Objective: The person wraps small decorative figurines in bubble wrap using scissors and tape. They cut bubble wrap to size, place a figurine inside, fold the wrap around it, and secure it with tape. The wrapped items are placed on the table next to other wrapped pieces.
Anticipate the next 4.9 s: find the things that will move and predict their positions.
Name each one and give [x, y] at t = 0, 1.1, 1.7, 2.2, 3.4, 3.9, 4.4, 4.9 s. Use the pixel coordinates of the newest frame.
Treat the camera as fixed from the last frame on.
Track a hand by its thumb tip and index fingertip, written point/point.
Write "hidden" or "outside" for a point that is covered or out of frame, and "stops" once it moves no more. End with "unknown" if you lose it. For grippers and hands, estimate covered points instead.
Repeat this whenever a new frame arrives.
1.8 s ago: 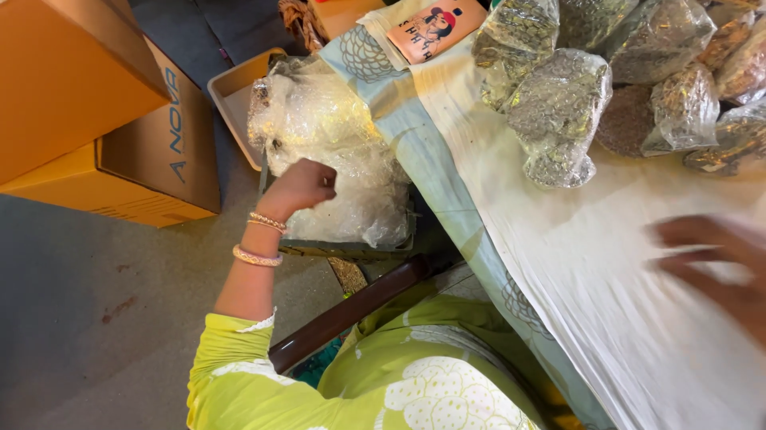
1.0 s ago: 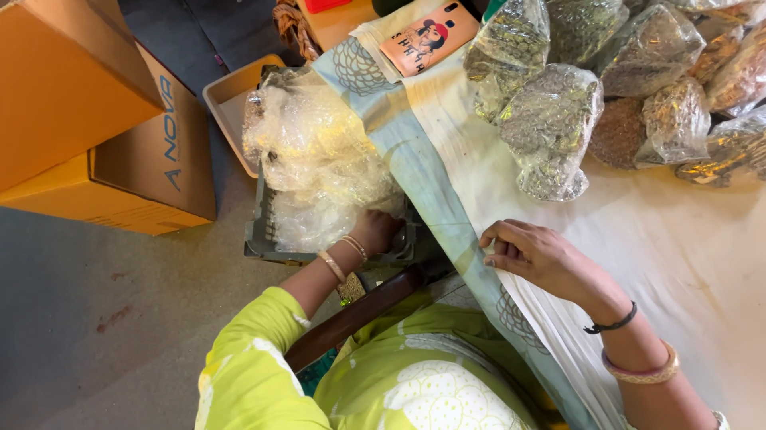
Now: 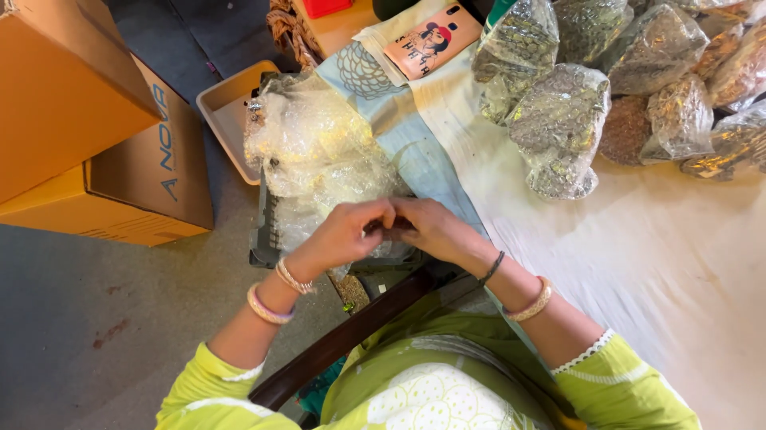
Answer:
small clear bubble wrap sheet: hidden [387, 232] [395, 231] [570, 229] outside outside outside outside
left hand: [383, 236]/[385, 225] [370, 253]/[366, 252] [378, 245]/[380, 198] [360, 237]/[358, 195] [360, 197]/[356, 186] outside outside outside
right hand: [392, 235]/[395, 218] [427, 256]/[425, 250] [433, 250]/[419, 227] [585, 222]/[589, 193] outside outside outside outside

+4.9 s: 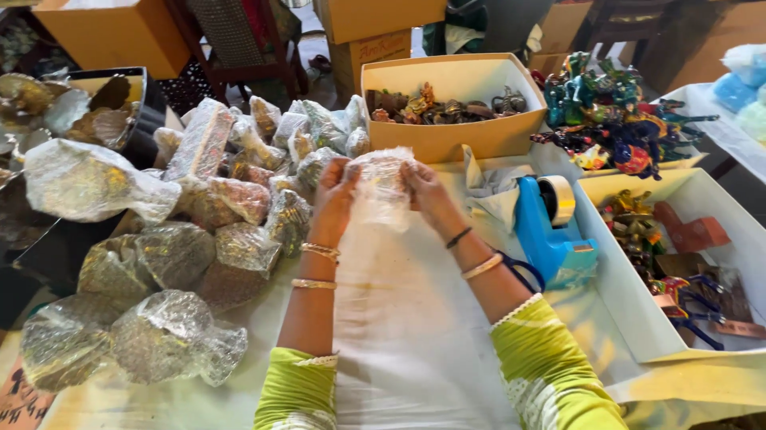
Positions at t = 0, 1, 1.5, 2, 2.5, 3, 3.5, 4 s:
small clear bubble wrap sheet: [382, 188] [392, 205] [391, 214] [399, 206] [388, 195] [397, 197] [397, 208] [384, 211]
left hand: [358, 166]/[356, 169] [380, 189]/[389, 172] [379, 184]/[373, 167] [386, 197]/[389, 183] [378, 181]/[375, 175] [361, 169]/[355, 163] [377, 162]/[352, 143] [375, 168]/[360, 181]
right hand: [400, 168]/[393, 176] [389, 181]/[397, 147] [410, 220]/[402, 180] [398, 175]/[400, 173] [403, 184]/[403, 167] [430, 149]/[424, 153] [417, 157]/[415, 153] [386, 197]/[389, 192]

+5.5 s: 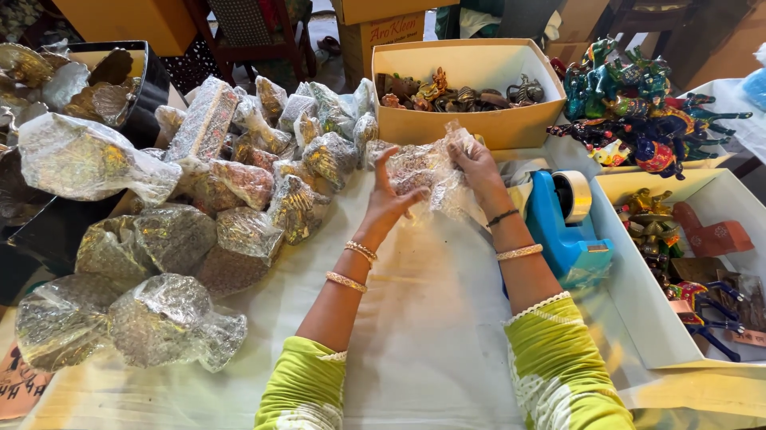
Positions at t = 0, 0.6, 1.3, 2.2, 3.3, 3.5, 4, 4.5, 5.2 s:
small clear bubble wrap sheet: [427, 176] [430, 184] [418, 177] [415, 194] [433, 197] [429, 186] [431, 191] [424, 208] [430, 205]
left hand: [422, 186]/[393, 149] [410, 209]/[414, 167] [392, 190]/[394, 155] [388, 230]/[405, 167] [403, 195]/[409, 181] [409, 185]/[409, 165] [415, 185]/[412, 186] [402, 161]/[403, 152] [400, 182]/[402, 175]
right hand: [449, 147]/[450, 154] [445, 148]/[450, 140] [436, 192]/[443, 143] [469, 136]/[471, 124] [462, 144]/[456, 119] [406, 173]/[410, 160] [428, 141]/[438, 150] [412, 159]/[419, 166] [424, 147]/[425, 160]

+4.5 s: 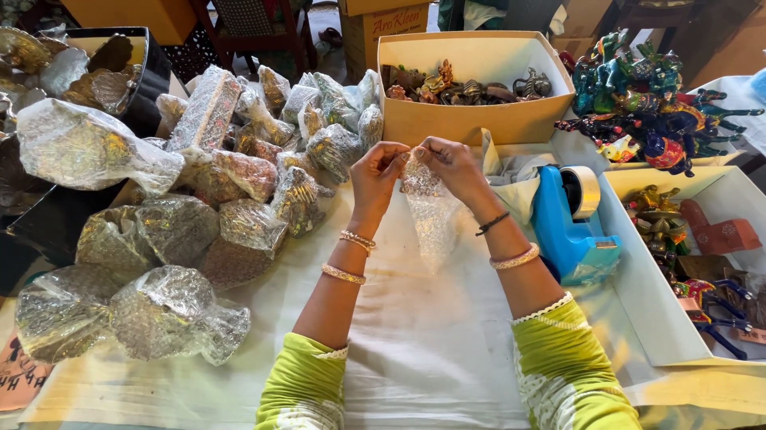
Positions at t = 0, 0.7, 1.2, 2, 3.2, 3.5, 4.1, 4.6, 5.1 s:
small clear bubble wrap sheet: [427, 203] [434, 200] [443, 208] [459, 204] [432, 213] [431, 214] [429, 205] [429, 201] [437, 196]
left hand: [406, 156]/[407, 146] [404, 176]/[406, 169] [416, 157]/[421, 151] [436, 185]/[429, 172] [413, 194]/[423, 173] [411, 191]/[421, 171] [412, 189]/[423, 169] [409, 184]/[419, 168] [415, 205]/[421, 153]
right hand: [416, 153]/[423, 160] [428, 141]/[428, 154] [433, 154]/[431, 148] [435, 146]/[439, 147] [615, 253]/[628, 236] [622, 254]/[633, 233] [542, 190]/[557, 181] [456, 184]/[457, 185] [467, 167]/[475, 162]

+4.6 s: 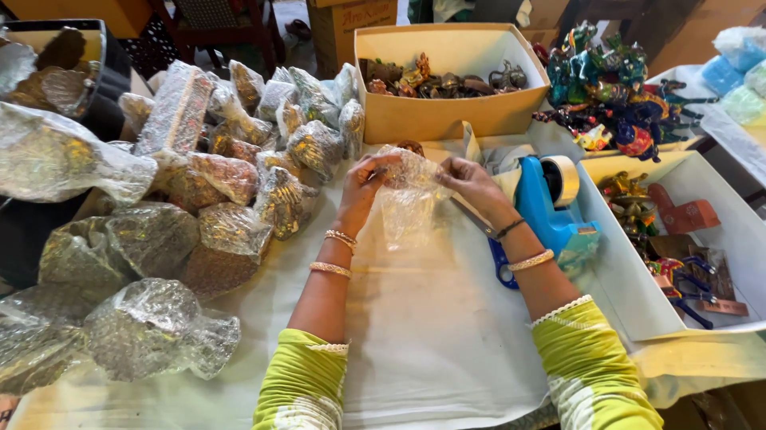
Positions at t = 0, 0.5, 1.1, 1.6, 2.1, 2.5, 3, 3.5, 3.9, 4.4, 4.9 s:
small clear bubble wrap sheet: [409, 195] [421, 189] [404, 217] [400, 213] [414, 183] [415, 165] [421, 183] [426, 191] [421, 191] [419, 162] [415, 179]
left hand: [390, 178]/[399, 163] [397, 199]/[401, 147] [411, 167]/[398, 162] [385, 157]/[377, 154] [376, 156]/[379, 147] [427, 188]/[410, 178] [411, 171]/[408, 170] [399, 173]/[406, 175] [411, 167]/[405, 171] [374, 153]/[376, 159] [378, 150]/[378, 154]
right hand: [436, 177]/[436, 178] [446, 160]/[454, 155] [420, 185]/[422, 166] [425, 203]/[417, 189] [422, 183]/[417, 179] [429, 173]/[425, 172] [425, 173]/[420, 172] [427, 173]/[427, 172] [423, 173]/[427, 179] [432, 172]/[441, 170] [421, 187]/[432, 162]

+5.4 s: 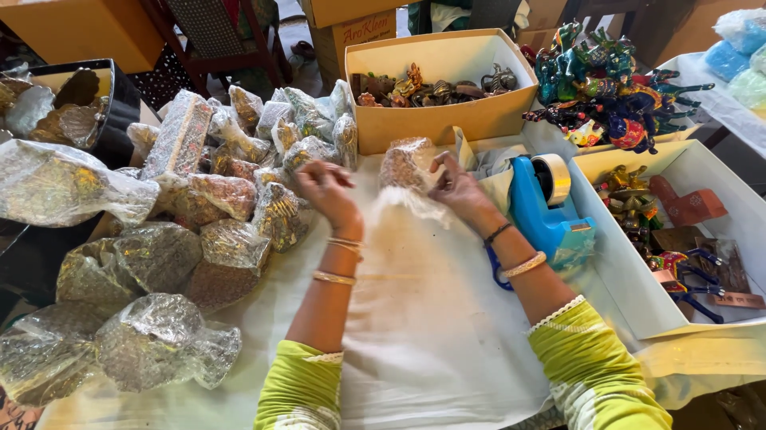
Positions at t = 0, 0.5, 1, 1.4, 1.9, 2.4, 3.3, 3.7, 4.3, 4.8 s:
small clear bubble wrap sheet: [409, 185] [408, 210] [408, 210] [408, 210] [397, 208] [391, 208] [400, 222] [404, 231] [406, 215] [407, 220]
left hand: [327, 159]/[330, 165] [398, 159]/[399, 165] [412, 171]/[416, 170] [427, 206]/[425, 203] [418, 199]/[418, 194] [400, 189]/[401, 179] [371, 180]/[362, 164] [402, 193]/[391, 183] [382, 189]/[380, 174] [400, 177]/[395, 170]
right hand: [429, 193]/[433, 170] [429, 164]/[437, 151] [455, 161]/[471, 139] [597, 232]/[604, 216] [596, 251]/[598, 216] [519, 212]/[509, 197] [429, 191]/[424, 183] [423, 196]/[419, 187] [436, 167]/[430, 154] [419, 187]/[420, 158]

